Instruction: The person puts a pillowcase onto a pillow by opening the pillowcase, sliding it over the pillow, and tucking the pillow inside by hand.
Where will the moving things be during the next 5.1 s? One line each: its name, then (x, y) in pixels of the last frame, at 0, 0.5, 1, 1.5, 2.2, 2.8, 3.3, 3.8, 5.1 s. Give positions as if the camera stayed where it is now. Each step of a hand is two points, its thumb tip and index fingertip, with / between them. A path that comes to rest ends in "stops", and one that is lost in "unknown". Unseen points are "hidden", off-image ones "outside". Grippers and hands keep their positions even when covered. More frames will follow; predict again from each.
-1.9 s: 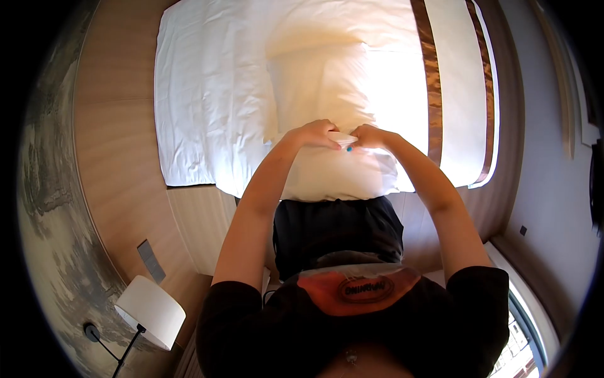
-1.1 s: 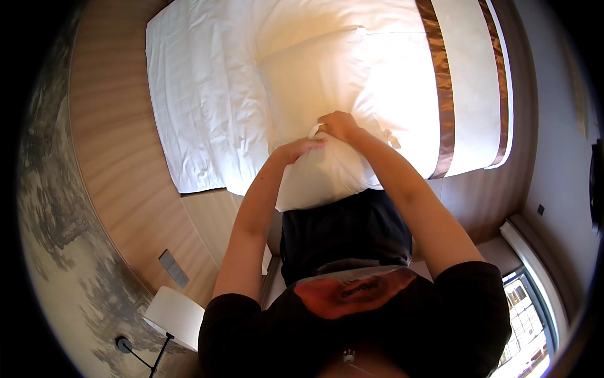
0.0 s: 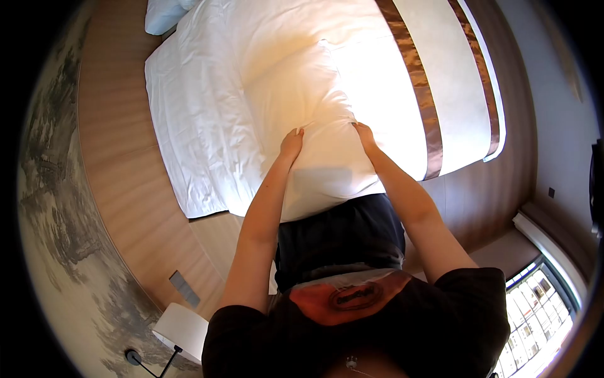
white pillow: (304, 102) (245, 131) (244, 155) (250, 138) (241, 127) (259, 118) (266, 120) (269, 129) (264, 105)
white pillowcase: (328, 170) (287, 194) (290, 216) (291, 203) (293, 188) (304, 183) (314, 191) (289, 207) (286, 171)
left hand: (300, 128)/(298, 131) (250, 154)/(259, 146) (263, 160)/(258, 154) (288, 161)/(290, 161) (270, 159)/(279, 161) (268, 151)/(263, 152) (290, 151)/(277, 149) (257, 162)/(263, 148) (264, 134)/(263, 129)
right hand: (351, 124)/(344, 126) (272, 161)/(269, 160) (292, 205)/(287, 194) (282, 175)/(277, 170) (276, 150)/(278, 139) (338, 167)/(333, 144) (321, 167)/(320, 161) (289, 193)/(293, 188) (302, 132)/(305, 131)

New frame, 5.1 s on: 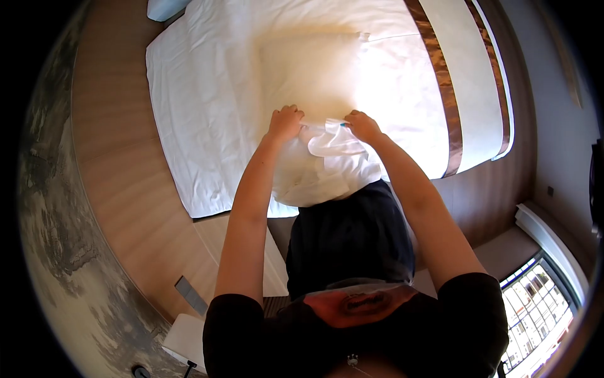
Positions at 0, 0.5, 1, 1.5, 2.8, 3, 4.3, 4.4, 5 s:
white pillow: (313, 90) (314, 73) (325, 80) (325, 80) (316, 103) (314, 111) (339, 78) (351, 82) (340, 96)
white pillowcase: (326, 165) (326, 149) (330, 161) (337, 167) (343, 203) (341, 205) (358, 186) (362, 185) (352, 185)
left hand: (302, 124)/(301, 119) (304, 105)/(303, 96) (350, 144)/(356, 142) (304, 193)/(309, 195) (332, 171)/(320, 152) (329, 195)/(319, 170) (352, 134)/(358, 121) (367, 129)/(367, 125) (340, 132)/(348, 139)
right hand: (344, 124)/(346, 123) (345, 106)/(348, 109) (384, 128)/(381, 129) (368, 123)/(371, 127) (330, 152)/(334, 157) (356, 162)/(349, 152) (369, 160)/(359, 155) (371, 152)/(359, 145) (348, 132)/(345, 125)

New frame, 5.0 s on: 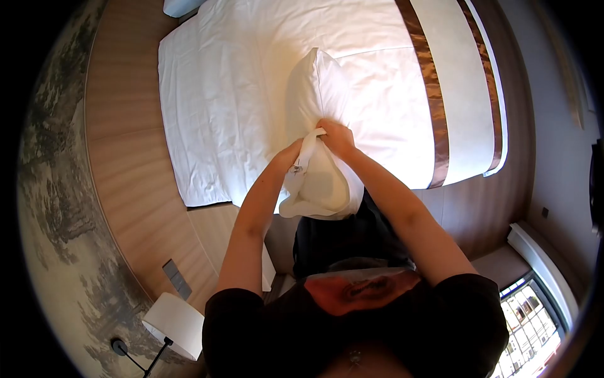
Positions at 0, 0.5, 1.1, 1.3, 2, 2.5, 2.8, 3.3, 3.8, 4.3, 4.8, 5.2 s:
white pillow: (318, 102) (318, 102) (276, 121) (267, 125) (289, 135) (268, 117) (278, 157) (313, 148) (329, 140) (337, 138) (299, 139) (294, 138)
white pillowcase: (323, 181) (323, 179) (292, 189) (286, 190) (299, 194) (293, 176) (306, 216) (324, 216) (345, 220) (332, 212) (268, 225) (262, 210)
left hand: (315, 134)/(323, 141) (313, 149)/(310, 145) (250, 162)/(254, 159) (237, 167)/(253, 165) (267, 196)/(269, 191) (244, 179)/(254, 173) (236, 217)/(246, 216) (304, 176)/(297, 165) (349, 179)/(345, 171) (325, 162)/(322, 157) (291, 160)/(292, 158) (271, 171)/(272, 166)
right hand: (322, 134)/(319, 128) (346, 143)/(342, 132) (324, 163)/(320, 156) (315, 162)/(315, 158) (332, 177)/(336, 162) (334, 128)/(332, 121) (350, 159)/(342, 154) (357, 173)/(357, 174) (389, 193)/(377, 187) (365, 181)/(362, 174) (280, 189)/(278, 186) (290, 171)/(291, 167)

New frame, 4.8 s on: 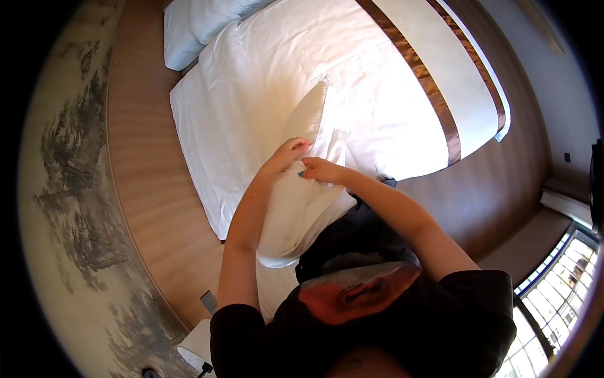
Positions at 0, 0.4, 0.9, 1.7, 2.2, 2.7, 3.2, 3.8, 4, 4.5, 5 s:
white pillow: (310, 128) (306, 132) (315, 119) (343, 112) (335, 105) (338, 113) (330, 117) (327, 124) (327, 123) (327, 113) (328, 121)
white pillowcase: (297, 213) (291, 205) (314, 189) (342, 180) (333, 188) (360, 183) (348, 179) (346, 186) (345, 185) (355, 168) (353, 176)
left hand: (307, 146)/(307, 146) (292, 166)/(293, 163) (320, 140)/(320, 146) (358, 151)/(356, 152) (338, 151)/(334, 156) (371, 135)/(365, 141) (325, 156)/(322, 151) (322, 166)/(317, 164) (321, 163)/(318, 161) (331, 129)/(332, 128) (315, 161)/(318, 162)
right hand: (302, 175)/(300, 174) (309, 161)/(309, 159) (337, 128)/(337, 130) (367, 137)/(367, 134) (352, 127)/(348, 123) (384, 131)/(383, 132) (369, 126)/(364, 124) (335, 158)/(336, 160) (336, 155)/(335, 156) (345, 135)/(345, 141) (342, 138)/(343, 142)

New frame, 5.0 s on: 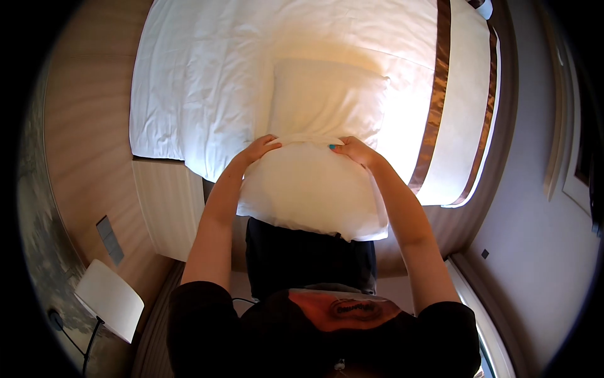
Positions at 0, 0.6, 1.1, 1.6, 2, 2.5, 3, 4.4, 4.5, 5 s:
white pillow: (326, 112) (311, 107) (291, 110) (298, 109) (301, 103) (303, 109) (310, 107) (333, 113) (334, 113) (373, 120)
white pillowcase: (313, 189) (319, 187) (298, 196) (304, 195) (317, 191) (309, 191) (317, 185) (331, 196) (330, 197) (326, 214)
left hand: (281, 144)/(281, 143) (268, 146)/(277, 154) (259, 175)/(268, 167) (273, 171)/(270, 164) (290, 137)/(288, 134) (274, 146)/(274, 143) (275, 123)/(275, 115) (337, 158)/(332, 149) (337, 159)/(330, 154) (328, 137)/(312, 142)
right hand: (330, 148)/(327, 148) (340, 133)/(344, 139) (267, 146)/(262, 141) (282, 153)/(285, 154) (293, 151)/(293, 153) (277, 146)/(278, 148) (345, 138)/(347, 138) (354, 153)/(350, 157) (349, 155)/(347, 158) (332, 149)/(324, 164)

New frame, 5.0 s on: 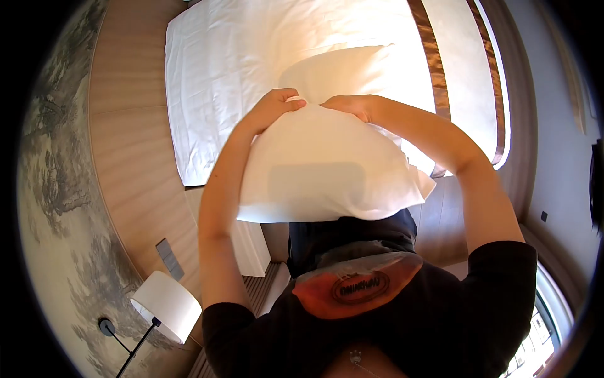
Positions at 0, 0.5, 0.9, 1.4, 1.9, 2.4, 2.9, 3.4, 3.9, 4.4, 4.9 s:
white pillow: (335, 80) (343, 96) (355, 91) (364, 92) (358, 95) (360, 51) (335, 65) (333, 58) (312, 63) (307, 69) (311, 71)
white pillowcase: (326, 165) (343, 165) (356, 165) (359, 172) (349, 173) (359, 148) (346, 152) (333, 136) (338, 134) (318, 142) (329, 150)
left hand: (304, 103)/(297, 112) (328, 120)/(322, 118) (384, 127)/(377, 123) (378, 131)/(385, 130) (367, 133)/(363, 135) (330, 88)/(338, 86) (331, 98)/(336, 96) (334, 94)/(339, 101) (311, 100)/(314, 108) (286, 94)/(280, 102) (341, 106)/(343, 91)
right hand: (310, 110)/(314, 127) (361, 120)/(359, 128) (393, 160)/(386, 147) (386, 154)/(383, 148) (379, 141)/(377, 139) (372, 108)/(373, 101) (354, 116)/(351, 108) (341, 86)/(338, 83) (342, 86)/(347, 82) (346, 128)/(342, 114) (343, 127)/(343, 114)

